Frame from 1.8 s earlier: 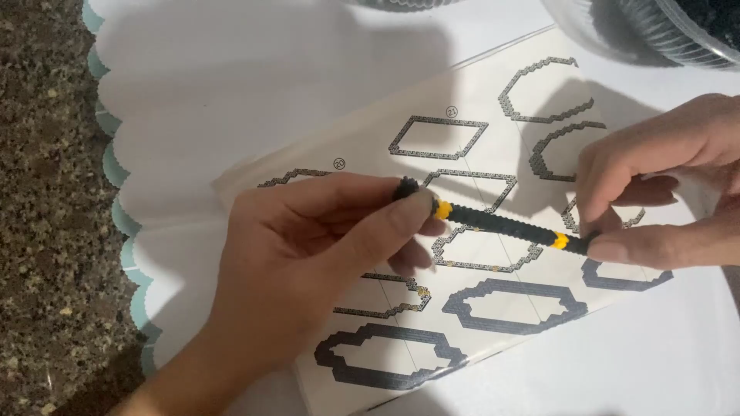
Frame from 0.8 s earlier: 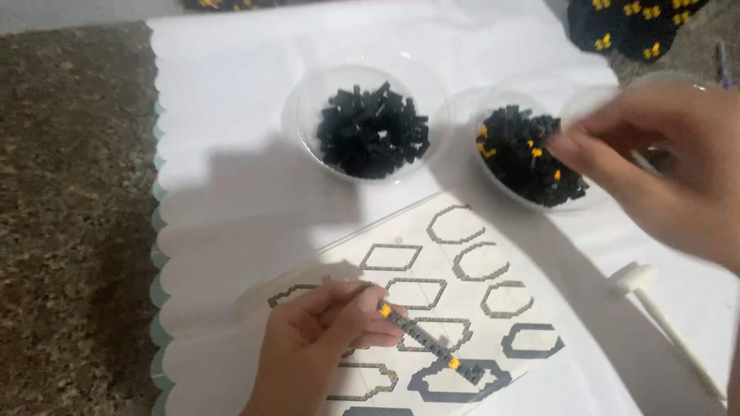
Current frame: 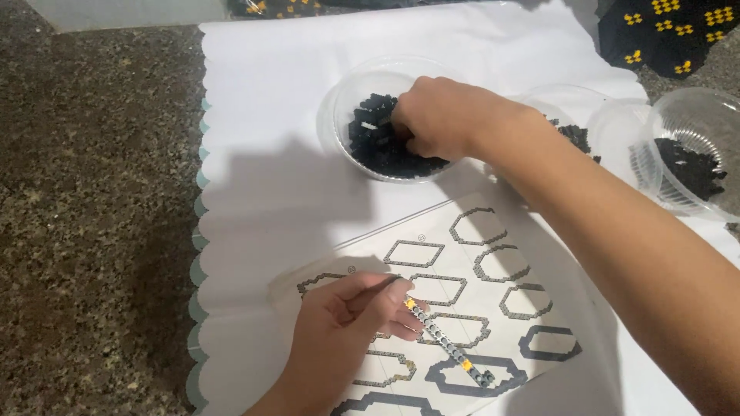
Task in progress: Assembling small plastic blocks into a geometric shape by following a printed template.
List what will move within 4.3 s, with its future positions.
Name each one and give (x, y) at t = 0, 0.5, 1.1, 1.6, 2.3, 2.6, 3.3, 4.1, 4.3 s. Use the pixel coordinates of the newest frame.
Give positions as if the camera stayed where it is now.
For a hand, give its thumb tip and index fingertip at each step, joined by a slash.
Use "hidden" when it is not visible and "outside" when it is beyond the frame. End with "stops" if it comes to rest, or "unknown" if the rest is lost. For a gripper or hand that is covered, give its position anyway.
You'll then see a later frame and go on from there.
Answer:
black and yellow block strip: (439, 335) (434, 335) (434, 339) (411, 312) (420, 315) (418, 313) (400, 358) stops
small black block: hidden (438, 121) (465, 284) (469, 265) (467, 254) (455, 258) (435, 289) (425, 306) (423, 307)
left hand: (401, 290)/(412, 298) (402, 289)/(409, 300) (401, 291)/(413, 287) (372, 281)/(387, 269) (382, 287)/(393, 272) (376, 281)/(384, 266) (408, 315)/(418, 301) (416, 330)/(422, 305) (414, 328)/(423, 305)
right hand: (422, 140)/(427, 147) (446, 131)/(448, 121) (467, 303)/(473, 302) (465, 281)/(475, 276) (465, 270)/(447, 241) (463, 267)/(440, 243) (438, 293)/(444, 306) (434, 303)/(444, 326) (433, 302)/(443, 325)

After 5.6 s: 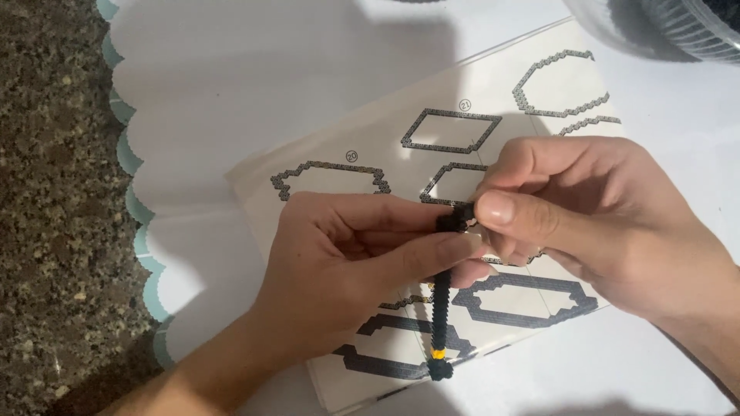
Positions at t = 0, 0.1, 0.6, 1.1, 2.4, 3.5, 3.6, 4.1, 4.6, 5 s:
black and yellow block strip: (441, 300) (440, 303) (442, 303) (443, 311) (436, 211) (379, 166) (354, 152) (326, 145) (341, 175) (355, 182)
small black block: (465, 213) (463, 212) (459, 212) (459, 214) (361, 117) (258, 97) (227, 88) (204, 67) (200, 113) (232, 109)
small black block: hidden hidden hidden hidden (572, 147) hidden hidden (515, 156) (536, 144) (543, 145)
left hand: (458, 252)/(473, 216) (460, 251)/(471, 216) (458, 249)/(475, 225) (459, 246)/(469, 232) (368, 147)/(381, 138) (415, 192)/(426, 159) (389, 168)/(403, 148) (385, 165)/(378, 157) (431, 198)/(441, 182) (441, 207)/(451, 199)
right hand: (480, 207)/(490, 239) (479, 209)/(489, 241) (473, 212)/(478, 230) (471, 220)/(471, 242) (562, 174)/(544, 124) (546, 144)/(490, 115) (565, 126)/(508, 79) (514, 182)/(512, 120) (529, 174)/(524, 137) (536, 176)/(536, 145)

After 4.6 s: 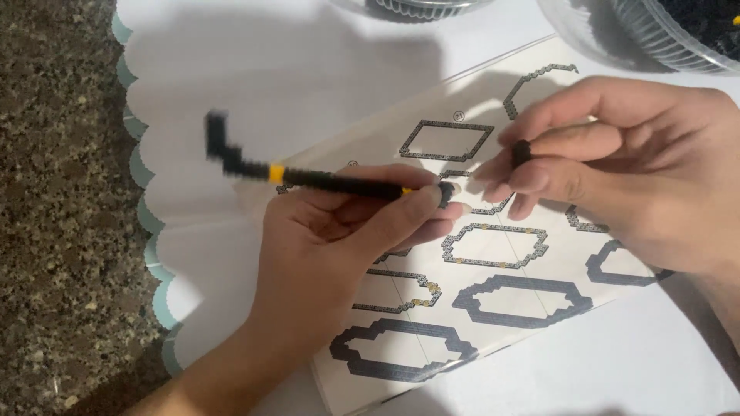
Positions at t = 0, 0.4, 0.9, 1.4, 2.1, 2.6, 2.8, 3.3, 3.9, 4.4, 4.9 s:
black and yellow block strip: (342, 184) (355, 189) (354, 186) (354, 187) (367, 195) (367, 196) (367, 197) (368, 200) (369, 202) stops
small black block: (215, 129) (244, 126) (242, 123) (241, 122) (265, 118) (267, 117) (268, 118) (268, 121) (264, 123) (265, 125) (257, 134)
small black block: (521, 153) (528, 153) (504, 186) (490, 205) (482, 219) (480, 221) (481, 221) (482, 221) (488, 220) (484, 221) (478, 214)
left hand: (425, 202)/(433, 188) (434, 211)/(444, 204) (430, 205)/(445, 198) (429, 216)/(439, 182) (446, 227)/(444, 209) (445, 227)/(444, 213) (447, 231)/(447, 216) (447, 232)/(445, 215) (450, 234)/(448, 216) (450, 231)/(450, 217) (453, 228)/(451, 218)
right hand: (516, 180)/(510, 146) (523, 182)/(522, 154) (508, 209)/(498, 200) (505, 218)/(478, 202) (501, 228)/(486, 202) (499, 230)/(485, 204) (501, 231)/(487, 202) (500, 231)/(480, 208) (497, 226)/(483, 223) (497, 229)/(484, 214) (486, 224)/(477, 208)

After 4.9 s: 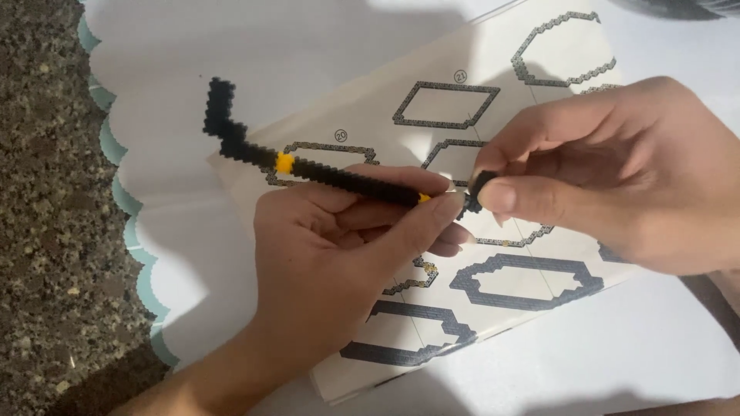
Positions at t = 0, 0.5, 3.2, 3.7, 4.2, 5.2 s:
black and yellow block strip: (353, 181) (354, 184) (450, 217) (454, 243) (510, 268) (573, 277)
small black block: (220, 98) (220, 103) hidden hidden (388, 272) (470, 240)
small black block: (481, 188) (478, 185) (577, 253) (557, 221) (607, 209) hidden
printed template sheet: (449, 199) (449, 199) (449, 199) (449, 199) (449, 199) (445, 182)
left hand: (450, 206)/(449, 194) (449, 207)/(452, 194) (423, 226)/(440, 132) (384, 192)/(411, 102) (312, 216)/(460, 146) (424, 262)/(443, 156)

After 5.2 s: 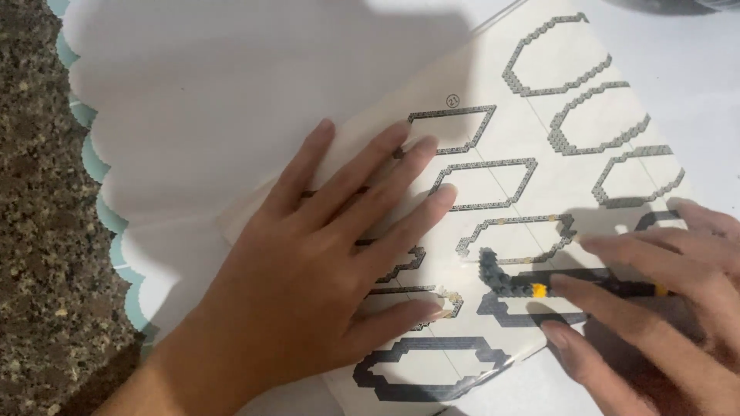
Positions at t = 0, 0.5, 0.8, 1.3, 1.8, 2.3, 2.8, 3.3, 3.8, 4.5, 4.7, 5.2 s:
black and yellow block strip: (599, 289) (612, 297) (606, 305) (610, 298) (610, 301) (611, 303) (599, 298) (603, 292) (608, 291) (607, 290) (606, 285) (585, 280)
small black block: (488, 261) (498, 274) (505, 271) (504, 267) (502, 271) (505, 273) (506, 255) (507, 256) (515, 259) (515, 258) (524, 263) (518, 263)
left hand: (449, 307)/(451, 196) (453, 310)/(451, 197) (457, 310)/(454, 196) (459, 305)/(453, 191) (464, 291)/(438, 271) (453, 291)/(448, 285) (453, 290)/(450, 283) (454, 291)/(446, 272) (455, 296)/(445, 274) (456, 295)/(445, 272) (456, 294)/(446, 271) (456, 288)/(440, 283)
right hand: (549, 331)/(558, 282) (548, 314)/(588, 281) (547, 316)/(590, 287) (565, 335)/(550, 304) (575, 341)/(547, 302) (564, 349)/(553, 304) (542, 344)/(550, 298) (544, 334)/(535, 287) (540, 335)/(546, 288) (521, 350)/(533, 273) (538, 330)/(563, 263) (514, 289)/(542, 257)

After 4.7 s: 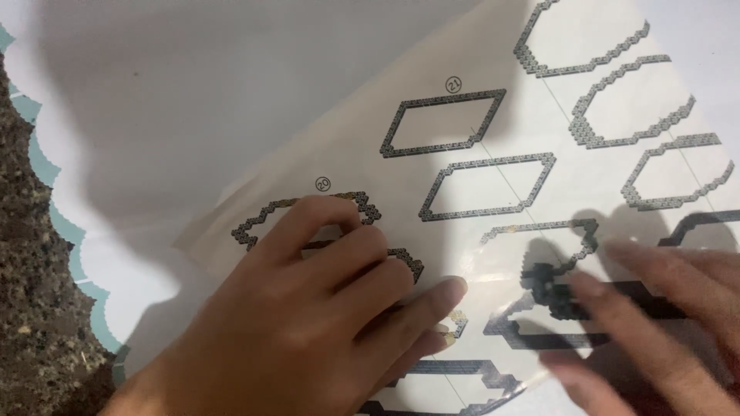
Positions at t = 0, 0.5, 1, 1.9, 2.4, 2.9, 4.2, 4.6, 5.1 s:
black and yellow block strip: (636, 303) (612, 300) (672, 334) outside outside (712, 315) (629, 383) outside outside
small black block: (536, 275) (530, 278) (589, 296) (613, 325) (597, 304) (583, 285) hidden hidden hidden
small black block: hidden hidden hidden hidden hidden (406, 230) (452, 314) (459, 355) (430, 337)
left hand: (456, 324)/(444, 294) (456, 317)/(437, 311) (489, 346)/(467, 297) (493, 388)/(469, 348) (488, 374)/(468, 415) (402, 265)/(440, 224) (456, 329)/(460, 311) (471, 376)/(462, 356) (435, 371)/(428, 324)
right hand: (551, 347)/(583, 273) (524, 302)/(558, 268) (533, 318)/(614, 280) outside unknown

